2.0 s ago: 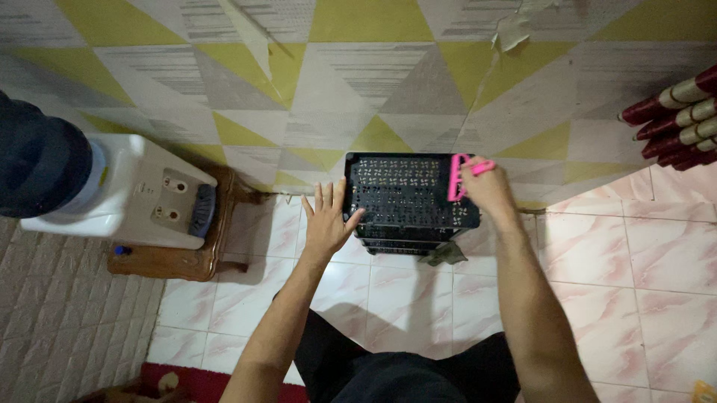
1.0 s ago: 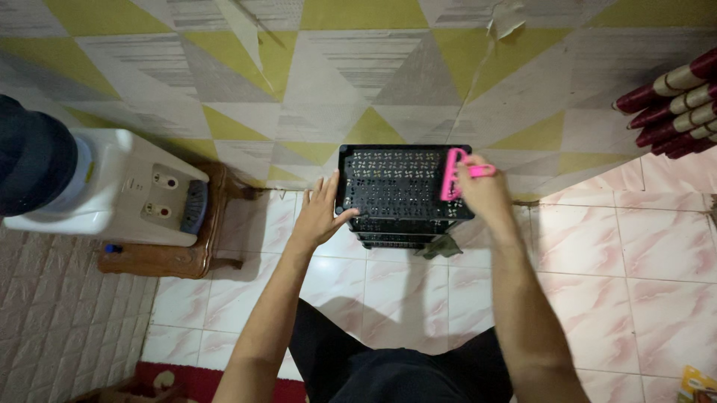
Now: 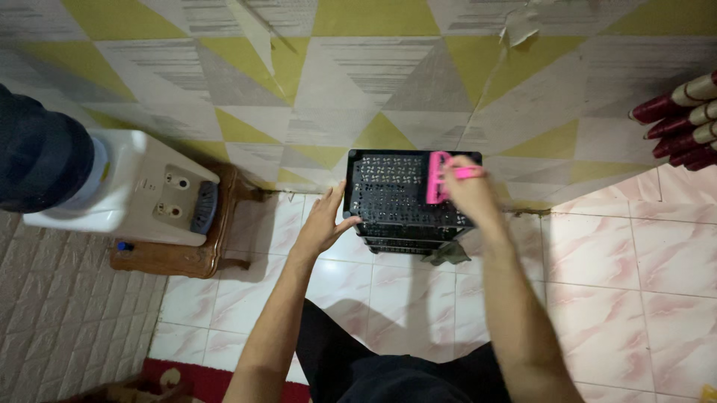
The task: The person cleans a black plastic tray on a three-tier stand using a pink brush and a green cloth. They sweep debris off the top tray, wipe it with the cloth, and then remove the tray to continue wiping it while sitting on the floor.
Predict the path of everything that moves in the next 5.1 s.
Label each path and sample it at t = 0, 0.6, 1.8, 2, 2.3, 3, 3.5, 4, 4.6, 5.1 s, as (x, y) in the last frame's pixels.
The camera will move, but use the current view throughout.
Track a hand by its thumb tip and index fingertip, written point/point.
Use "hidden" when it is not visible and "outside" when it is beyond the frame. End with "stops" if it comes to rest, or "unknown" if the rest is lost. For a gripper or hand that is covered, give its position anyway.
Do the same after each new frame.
pink hand brush with black bristles: (437, 177) (452, 190) (421, 160) (372, 158) (441, 167) (410, 193) (419, 156) (461, 172) (359, 186) (416, 131)
left hand: (360, 220)/(341, 179) (361, 222)/(342, 181) (347, 191)/(349, 174) (347, 188)/(349, 170) (345, 188)/(349, 171) (348, 194)/(351, 176) (348, 196)/(351, 177) (341, 197)/(348, 180) (340, 200)/(346, 187) (346, 200)/(349, 181)
right hand: (446, 169)/(444, 170) (461, 184)/(458, 181) (431, 150)/(430, 146) (373, 149)/(375, 149) (441, 159)/(446, 157) (414, 183)/(414, 183) (422, 153)/(426, 150) (460, 159)/(461, 161) (367, 195)/(353, 188) (427, 138)/(424, 125)

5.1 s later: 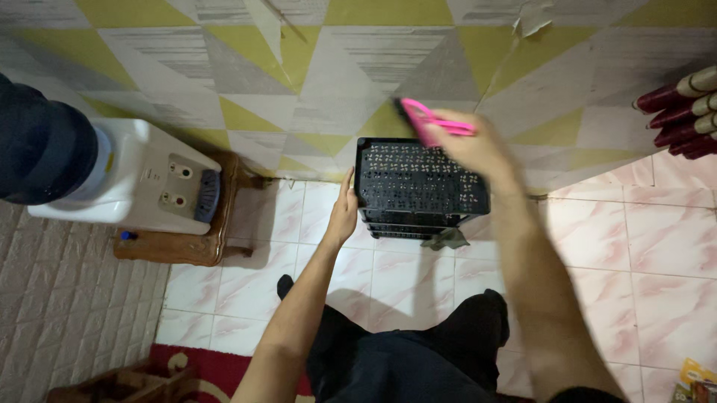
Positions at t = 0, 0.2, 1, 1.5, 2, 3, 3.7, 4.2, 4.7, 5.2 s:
pink hand brush with black bristles: (421, 121) (360, 145) (420, 131) (456, 158) (387, 147) (408, 149) (434, 153) (431, 176) (431, 155) (436, 174)
right hand: (432, 128)/(429, 115) (364, 141)/(358, 140) (428, 123)/(425, 130) (457, 154)/(456, 154) (402, 164)/(377, 154) (409, 158)/(407, 149) (430, 156)/(440, 164) (434, 166)/(436, 169) (437, 151)/(435, 146) (440, 165)/(440, 163)

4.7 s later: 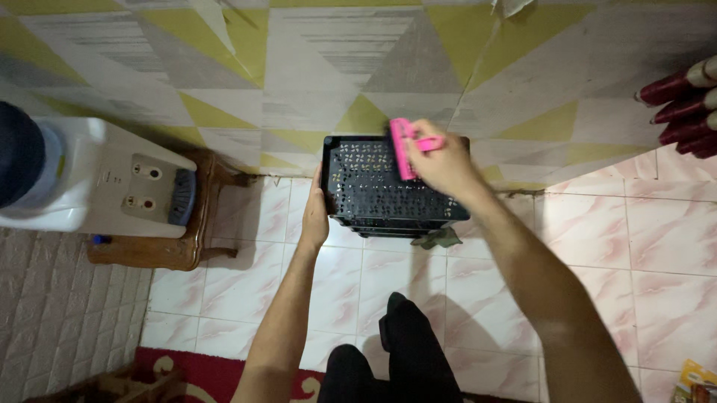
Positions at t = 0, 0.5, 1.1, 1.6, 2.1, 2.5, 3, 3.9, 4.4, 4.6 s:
pink hand brush with black bristles: (403, 148) (413, 170) (340, 168) (454, 164) (347, 175) (447, 139) (419, 165) (408, 181) (412, 141) (409, 194)
black plastic tiered rack: (393, 186) (394, 189) (389, 194) (385, 202) (377, 207) (372, 201) (367, 204) (390, 199) (396, 234) (397, 227)
left hand: (315, 187)/(321, 166) (318, 192)/(316, 164) (312, 194)/(312, 165) (309, 193)/(312, 164) (305, 195)/(312, 164) (307, 188)/(312, 158) (306, 186)/(312, 156) (325, 121)/(344, 119) (440, 282)/(437, 252) (424, 270)/(436, 249)
right hand: (409, 144)/(408, 138) (416, 159)/(418, 157) (336, 157)/(343, 157) (446, 151)/(459, 157) (346, 168)/(353, 160) (439, 144)/(450, 142) (427, 155)/(426, 157) (401, 169)/(405, 175) (410, 138)/(411, 129) (404, 187)/(405, 187)

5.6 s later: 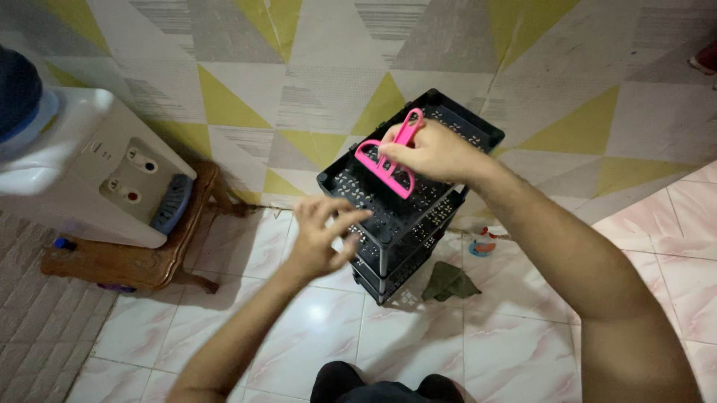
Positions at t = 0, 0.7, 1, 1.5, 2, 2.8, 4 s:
pink hand brush with black bristles: (385, 168) (456, 102) (360, 121) (483, 124) (369, 125) (383, 158) (476, 255)
black plastic tiered rack: (406, 196) (405, 188) (402, 186) (394, 186) (406, 178) (410, 174) (406, 180)
left hand: (359, 235)/(369, 212) (366, 220)/(363, 205) (342, 198)/(341, 186) (335, 188)/(326, 180) (343, 176)/(338, 160) (327, 152)/(344, 151) (339, 170)/(325, 140)
right hand: (382, 151)/(386, 161) (446, 86)/(462, 103) (358, 103)/(365, 115) (469, 106)/(495, 128) (366, 106)/(377, 119) (389, 153)/(387, 155) (491, 253)/(494, 250)

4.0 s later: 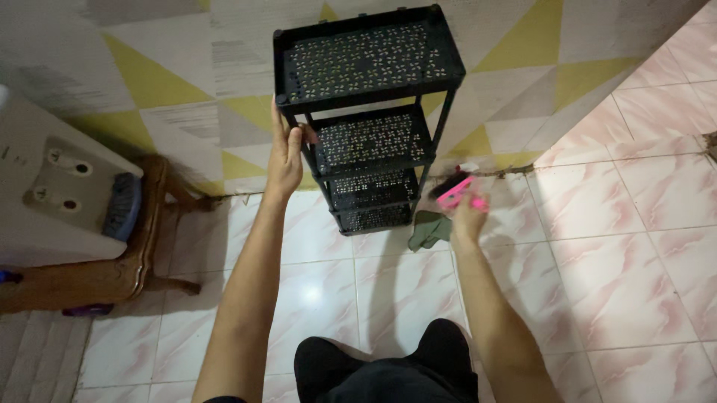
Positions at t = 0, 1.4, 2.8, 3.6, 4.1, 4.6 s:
pink hand brush with black bristles: (455, 191) (339, 146) (447, 204) (438, 213) (440, 117) (473, 115)
black plastic tiered rack: (369, 123) (371, 118) (366, 128) (356, 131) (360, 128) (356, 135)
left hand: (297, 127)/(274, 96) (320, 174)/(308, 157) (325, 167)/(313, 158) (292, 151)/(271, 135) (400, 130)/(400, 106) (362, 145)/(332, 136)
right hand: (469, 186)/(471, 183) (341, 129)/(351, 140) (454, 200)/(451, 200) (451, 204)/(444, 204) (463, 126)/(448, 121) (505, 125)/(491, 115)

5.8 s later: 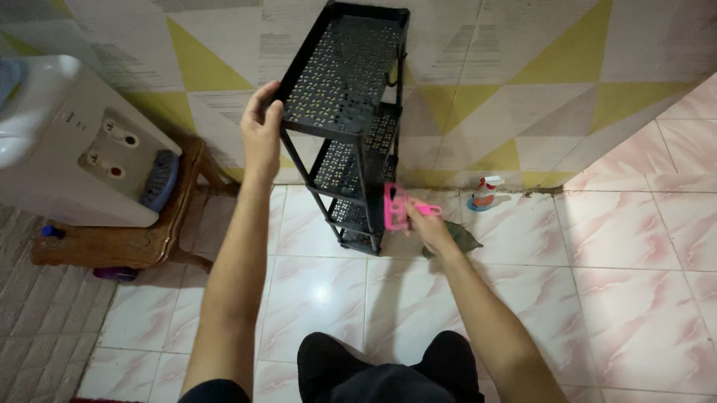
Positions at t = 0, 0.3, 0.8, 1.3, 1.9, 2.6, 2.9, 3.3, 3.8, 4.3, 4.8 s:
pink hand brush with black bristles: (394, 207) (453, 163) (458, 100) (499, 101) (442, 188) (454, 177) (504, 137) (472, 145) (477, 253) (479, 270) (479, 270)
black plastic tiered rack: (350, 132) (361, 134) (359, 125) (363, 119) (371, 113) (377, 123) (378, 124) (380, 129) (385, 149) stops
left hand: (277, 104)/(277, 85) (274, 93)/(280, 72) (248, 98)/(252, 81) (327, 174)/(320, 166) (321, 148)/(323, 144) (327, 163)/(324, 147) (326, 167)/(321, 154) (327, 170)/(323, 154) (320, 208)/(314, 197) (362, 254)/(363, 247) (380, 256)/(383, 248)
right hand: (409, 203)/(398, 201) (476, 165)/(468, 168) (481, 109)/(468, 113) (526, 115)/(513, 111) (453, 182)/(447, 182) (472, 180)/(462, 178) (529, 156)/(517, 148) (491, 157)/(488, 146) (479, 253)/(481, 251) (486, 273)/(493, 273) (445, 235)/(447, 233)

